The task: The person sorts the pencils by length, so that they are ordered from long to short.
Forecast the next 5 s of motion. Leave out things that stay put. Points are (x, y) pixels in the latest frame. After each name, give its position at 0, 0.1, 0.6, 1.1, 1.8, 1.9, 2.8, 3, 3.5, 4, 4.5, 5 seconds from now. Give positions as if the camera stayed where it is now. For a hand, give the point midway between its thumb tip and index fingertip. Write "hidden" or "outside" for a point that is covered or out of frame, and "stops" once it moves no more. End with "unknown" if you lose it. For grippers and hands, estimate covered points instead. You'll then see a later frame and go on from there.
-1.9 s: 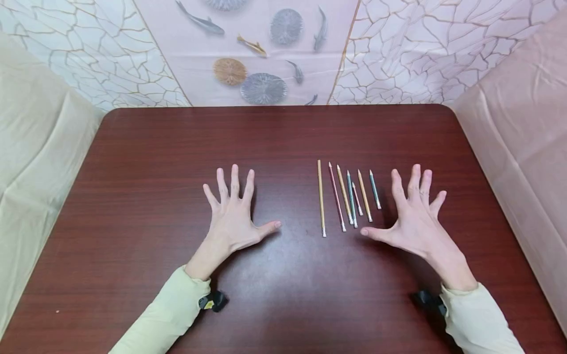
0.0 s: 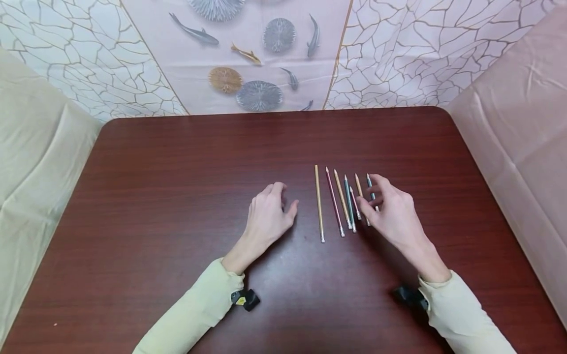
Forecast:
long unsharpened yellow pencil: (319, 203) (319, 203) (319, 203) (319, 203) (319, 203) (319, 203) (315, 205) (314, 204) (308, 203) (302, 203) (299, 204) (287, 203)
left hand: (296, 196) (297, 195) (309, 194) (320, 197) (325, 199) (324, 200) (321, 204) (320, 203) (314, 199) (308, 198) (305, 199) (292, 198)
right hand: (368, 188) (367, 188) (355, 193) (352, 197) (350, 198) (350, 198) (343, 205) (343, 207) (342, 204) (337, 202) (337, 205) (331, 201)

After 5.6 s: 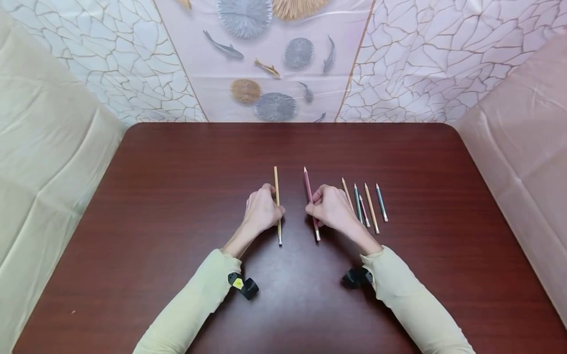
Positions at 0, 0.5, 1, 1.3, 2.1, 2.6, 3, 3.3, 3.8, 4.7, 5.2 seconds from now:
long unsharpened yellow pencil: (278, 206) (263, 204) (255, 204) stops
long red pencil: (312, 204) (294, 203) (281, 204) (274, 204) (265, 206) stops
left hand: (284, 199) (269, 198) (261, 198) (257, 198) stops
right hand: (317, 204) (299, 204) (286, 205) (279, 205) (270, 209) (267, 213) (266, 213) (265, 211) (264, 211) (266, 208) (269, 209)

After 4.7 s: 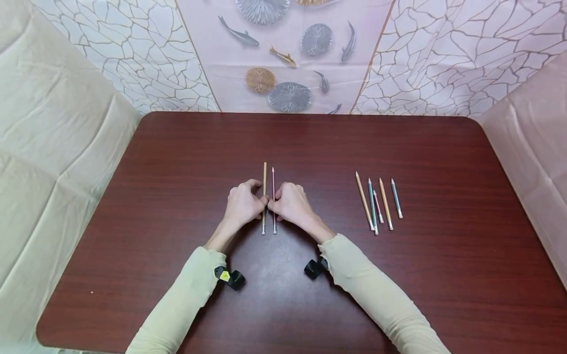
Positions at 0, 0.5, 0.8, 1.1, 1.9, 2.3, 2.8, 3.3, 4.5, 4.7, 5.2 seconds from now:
left hand: (270, 190) (268, 191) (266, 189) (273, 188) (294, 190) (300, 191) (312, 192) (320, 191) (357, 196) (360, 196) (367, 195)
right hand: (278, 201) (282, 203) (282, 205) (285, 204) (318, 194) (336, 192) (351, 193) (373, 192) (388, 198) stops

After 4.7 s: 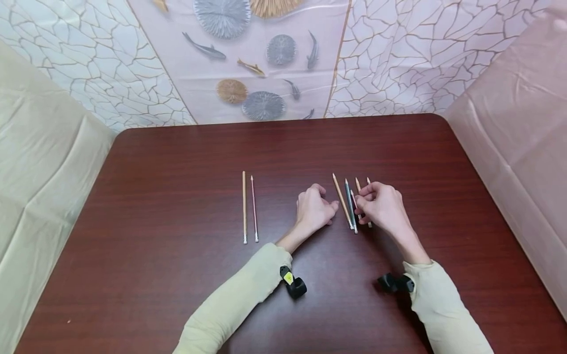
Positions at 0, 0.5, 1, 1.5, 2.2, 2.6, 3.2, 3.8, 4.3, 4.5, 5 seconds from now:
sharpened yellow pencil: (342, 201) (342, 201) (342, 201) (343, 201) (339, 203) (339, 203) (333, 204) (329, 206) stops
left hand: (336, 196) (342, 195) (345, 195) (348, 197) (350, 203) (350, 206) (340, 203) (335, 203) (332, 203) stops
right hand: (363, 197) (365, 199) (367, 201) (367, 202) (364, 204) (364, 204) (363, 205) (357, 203) (355, 202) stops

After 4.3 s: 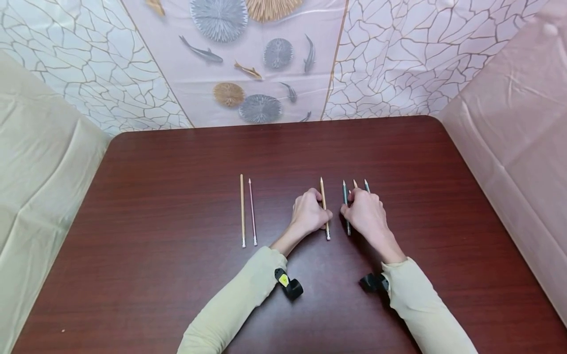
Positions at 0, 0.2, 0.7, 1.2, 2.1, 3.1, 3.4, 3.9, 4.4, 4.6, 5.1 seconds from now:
sharpened yellow pencil: (324, 208) (324, 208) (323, 208) (323, 208) (311, 206) (286, 205) (277, 205) (266, 206) (262, 207) stops
long teal pencil: (346, 207) (345, 207) (344, 208) (343, 211) (333, 207) (314, 205) (309, 206) (302, 207) (296, 206) stops
left hand: (330, 205) (329, 205) (328, 205) (327, 205) (316, 203) (292, 204) (282, 202) (272, 204) (268, 207) stops
right hand: (352, 204) (351, 205) (351, 208) (348, 210) (338, 203) (318, 201) (313, 201) (306, 202) (300, 202) stops

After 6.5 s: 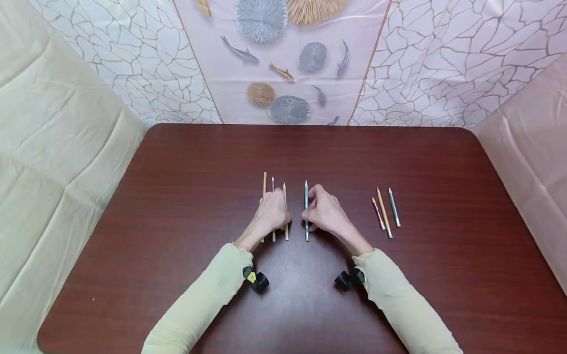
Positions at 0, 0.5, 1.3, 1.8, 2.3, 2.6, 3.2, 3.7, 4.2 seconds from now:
long teal pencil: (307, 210) (299, 211) (297, 211) stops
left hand: (291, 209) (289, 208) (290, 207) (290, 207) (290, 206) (290, 207) (290, 207) (289, 206) (306, 202)

